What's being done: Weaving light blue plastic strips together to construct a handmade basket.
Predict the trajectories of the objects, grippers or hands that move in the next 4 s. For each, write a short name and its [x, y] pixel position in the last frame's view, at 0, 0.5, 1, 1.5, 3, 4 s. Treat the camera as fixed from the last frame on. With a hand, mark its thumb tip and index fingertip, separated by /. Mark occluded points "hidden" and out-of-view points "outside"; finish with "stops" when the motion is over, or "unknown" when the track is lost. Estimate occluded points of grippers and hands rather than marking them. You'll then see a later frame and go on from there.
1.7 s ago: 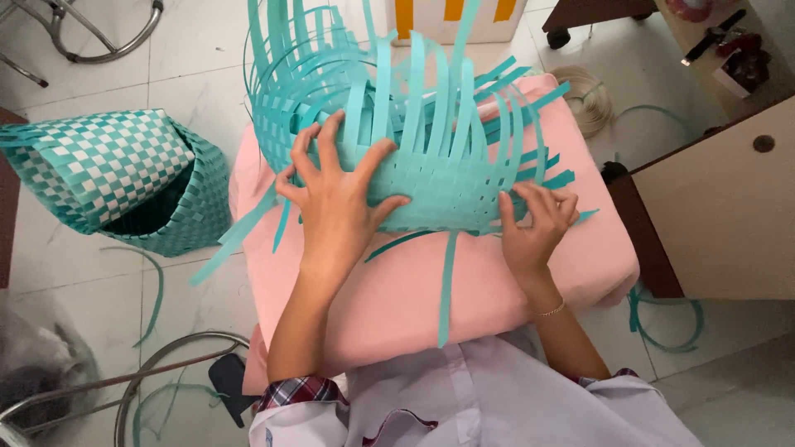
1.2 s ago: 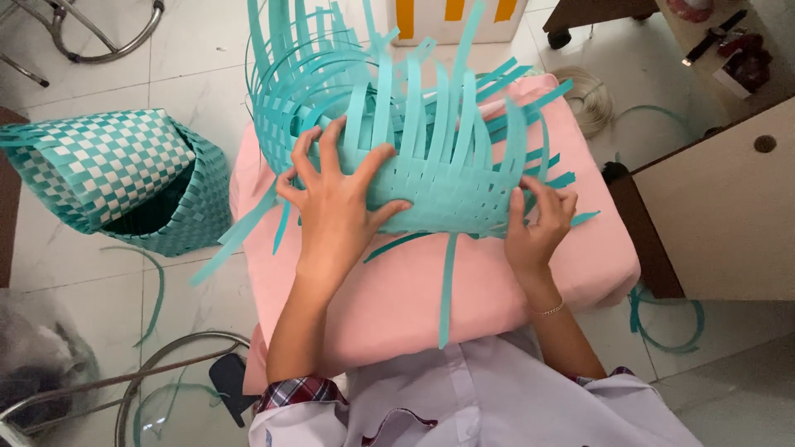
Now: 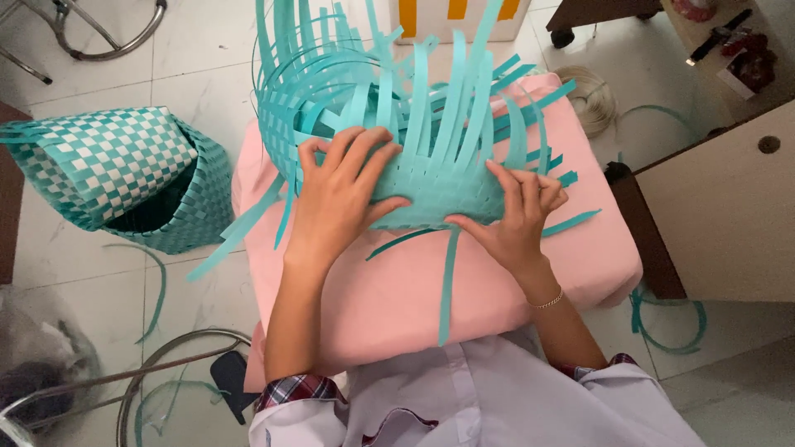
left hand: [399, 201]/[396, 151] [405, 201]/[409, 162] [398, 196]/[396, 152] [394, 191]/[391, 146] [398, 198]/[392, 154] [395, 195]/[390, 156]
right hand: [449, 209]/[487, 164] [448, 225]/[485, 194] [460, 224]/[502, 204] [451, 224]/[481, 197] [461, 219]/[503, 205] [462, 217]/[495, 184]

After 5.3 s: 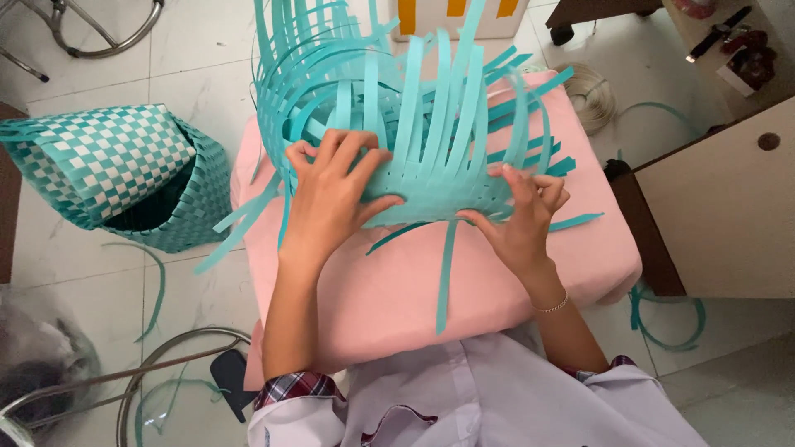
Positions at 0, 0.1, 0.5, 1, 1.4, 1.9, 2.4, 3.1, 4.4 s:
partly woven light blue basket: [400, 140] [399, 140] [398, 146] [389, 150] [388, 154] [389, 155] [386, 158] [386, 159] [378, 157]
left hand: [393, 195]/[386, 163] [390, 199]/[382, 166] [389, 200]/[372, 181] [376, 197]/[372, 182] [294, 162]/[307, 171] [289, 157]/[316, 151] [314, 180]/[312, 179] [297, 203]/[300, 190] [338, 173]/[351, 174]
right hand: [465, 204]/[501, 167] [465, 204]/[498, 169] [435, 219]/[469, 171] [433, 214]/[458, 175] [444, 216]/[463, 186] [442, 217]/[458, 194] [457, 202]/[475, 171] [451, 200]/[457, 169] [370, 192]/[379, 176]

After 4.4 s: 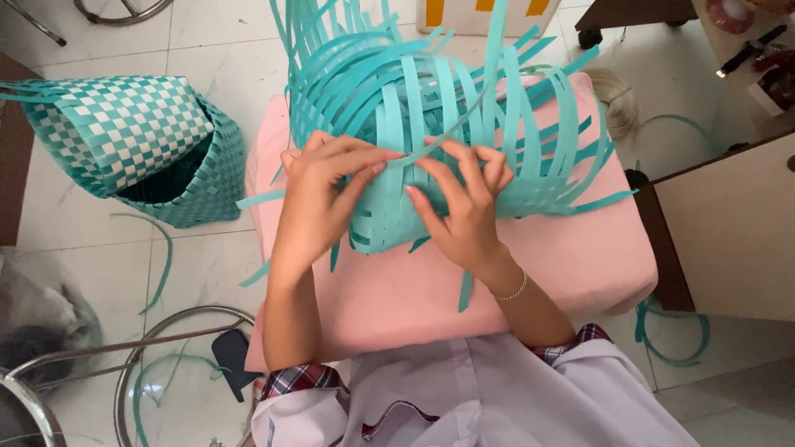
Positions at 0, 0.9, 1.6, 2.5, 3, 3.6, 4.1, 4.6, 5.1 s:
left hand: [382, 159]/[395, 161] [370, 158]/[365, 113] [372, 136]/[348, 137] [391, 155]/[379, 135] [404, 178]/[375, 169] [390, 168]/[371, 166] [378, 151]/[351, 141] [379, 143]/[351, 157] [412, 192]/[379, 192]
right hand: [409, 181]/[419, 166] [403, 126]/[415, 111] [395, 144]/[419, 148] [410, 151]/[410, 146] [434, 179]/[425, 183] [434, 173]/[427, 169] [398, 175]/[403, 137] [397, 167]/[402, 156] [403, 164]/[405, 141]

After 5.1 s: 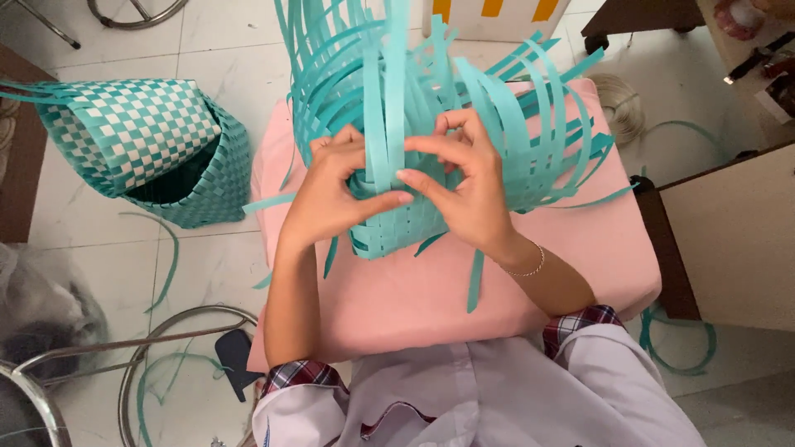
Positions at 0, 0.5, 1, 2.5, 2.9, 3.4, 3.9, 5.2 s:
left hand: [411, 196]/[379, 195] [399, 177]/[377, 191] [397, 178]/[378, 192] [397, 171]/[382, 173] [370, 148]/[356, 165] [365, 134]/[282, 82] [433, 182]/[458, 171] [425, 171]/[427, 175]
right hand: [402, 168]/[405, 145] [434, 166]/[431, 156] [430, 193]/[427, 163] [420, 161]/[433, 161] [426, 163]/[432, 161] [420, 157]/[428, 153] [458, 127]/[459, 99] [447, 210]/[446, 191]

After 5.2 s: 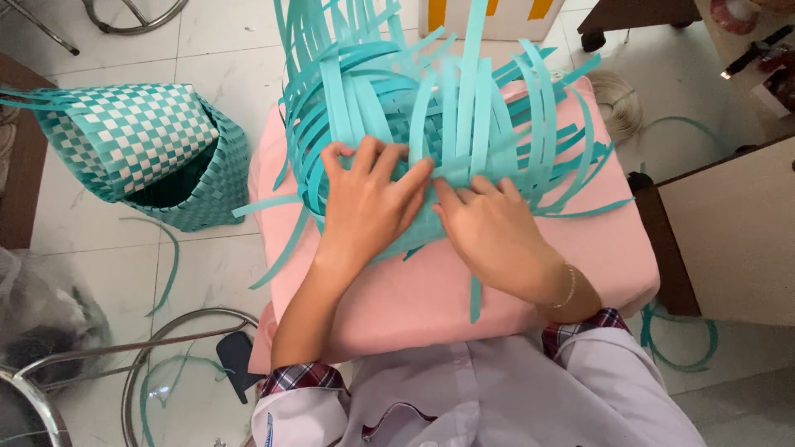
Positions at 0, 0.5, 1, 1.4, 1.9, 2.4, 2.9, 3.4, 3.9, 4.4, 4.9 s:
partly woven light blue basket: [416, 149] [411, 138] [407, 137] [400, 137] [409, 139] [412, 138] [410, 140] [410, 144] [410, 143] [404, 137] [402, 134]
left hand: [417, 171]/[420, 174] [399, 154]/[408, 149] [383, 145]/[336, 104] [374, 145]/[333, 109] [375, 143]/[349, 110] [394, 180]/[400, 172] [416, 176]/[394, 184] [430, 176]/[395, 205] [423, 165]/[392, 196] [407, 161]/[379, 198] [396, 165]/[383, 188]
right hand: [441, 209]/[440, 190] [417, 187]/[422, 168] [406, 188]/[419, 182] [408, 192]/[410, 192] [397, 194]/[410, 200] [405, 164]/[426, 164] [406, 167]/[425, 169] [461, 229]/[454, 200] [433, 206]/[438, 165] [422, 182]/[410, 138] [427, 178]/[448, 181]

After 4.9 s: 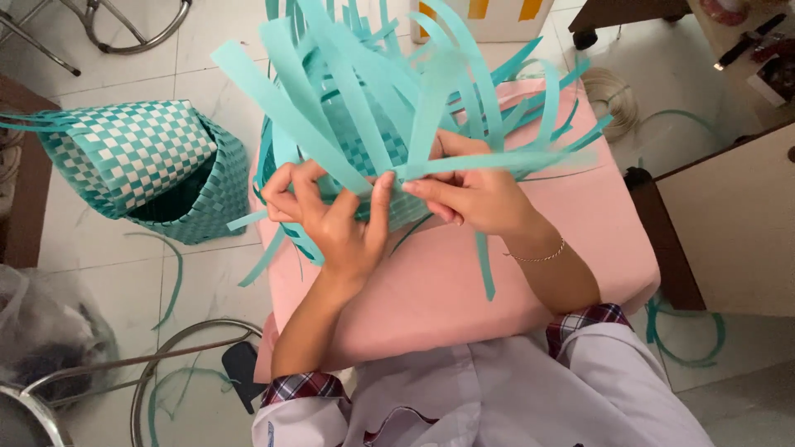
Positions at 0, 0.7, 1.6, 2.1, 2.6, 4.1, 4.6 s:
partly woven light blue basket: [385, 143] [387, 149] [404, 171] [397, 177] [396, 181] [402, 177] [408, 181]
left hand: [380, 173]/[371, 196] [388, 169]/[378, 180] [471, 255]/[463, 233] [451, 213]/[441, 194] [440, 193]/[434, 179] [422, 193]/[439, 168] [456, 212]/[442, 210]
right hand: [412, 185]/[432, 186] [436, 150]/[441, 121] [462, 163]/[467, 175] [457, 190]/[456, 190] [490, 182]/[489, 186] [452, 231]/[461, 230] [483, 206]/[481, 206]

